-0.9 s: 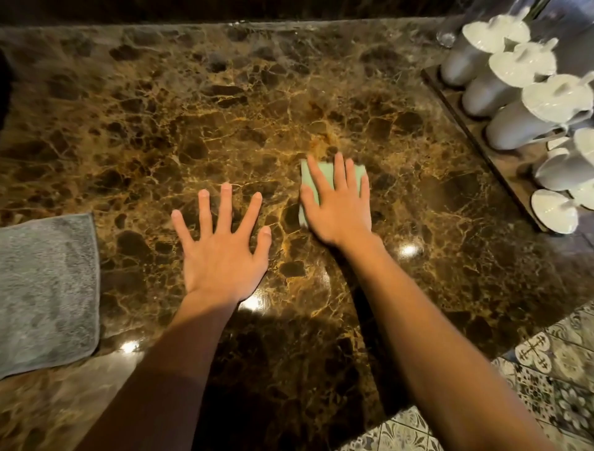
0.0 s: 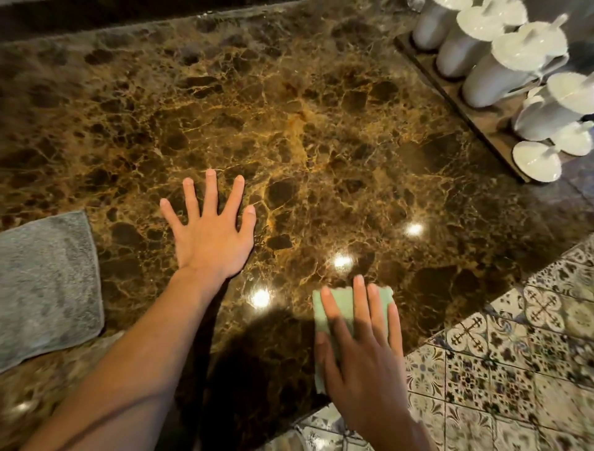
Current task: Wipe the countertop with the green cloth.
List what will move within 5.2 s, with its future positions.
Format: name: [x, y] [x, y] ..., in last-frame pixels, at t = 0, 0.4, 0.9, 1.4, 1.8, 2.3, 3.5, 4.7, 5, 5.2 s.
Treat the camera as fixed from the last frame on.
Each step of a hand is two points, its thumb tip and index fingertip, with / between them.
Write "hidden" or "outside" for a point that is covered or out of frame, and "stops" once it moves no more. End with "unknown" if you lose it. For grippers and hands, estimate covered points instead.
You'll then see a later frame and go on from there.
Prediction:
green cloth: [353, 337] [356, 311] [357, 135] [368, 228] [374, 293] [380, 148] [399, 236] [428, 286] [432, 158] [430, 120]
left hand: [249, 206]/[237, 176] [288, 203]/[273, 173] [295, 200]/[282, 170] [300, 201]/[285, 170] [302, 203]/[288, 171] [301, 202]/[289, 169] [326, 195]/[317, 167] [351, 189]/[341, 160] stops
right hand: [324, 333]/[328, 290] [327, 303]/[334, 264] [335, 126]/[342, 106] [347, 223]/[352, 191] [347, 285]/[354, 248] [359, 141]/[366, 118] [377, 228]/[382, 198] [398, 280]/[402, 244] [412, 148]/[415, 126] [414, 116]/[413, 96]

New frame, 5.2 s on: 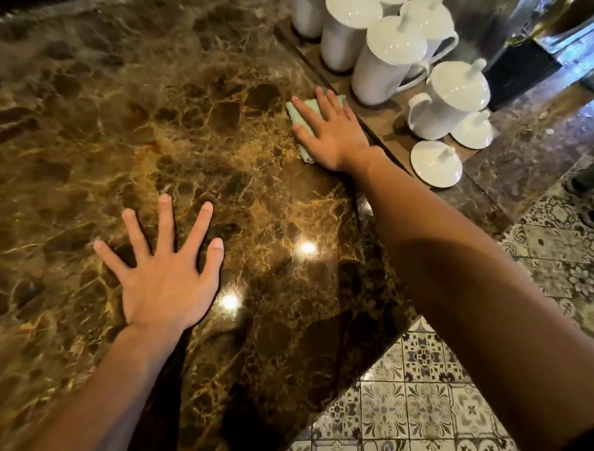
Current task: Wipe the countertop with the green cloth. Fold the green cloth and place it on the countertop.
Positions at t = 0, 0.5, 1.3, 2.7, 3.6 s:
green cloth: [320, 127] [356, 285] [386, 275] outside outside
left hand: [217, 241]/[202, 204] [219, 239]/[206, 205] [221, 243]/[204, 209] outside outside
right hand: [299, 126]/[297, 100] [333, 289]/[331, 248] [366, 282]/[358, 241] outside outside

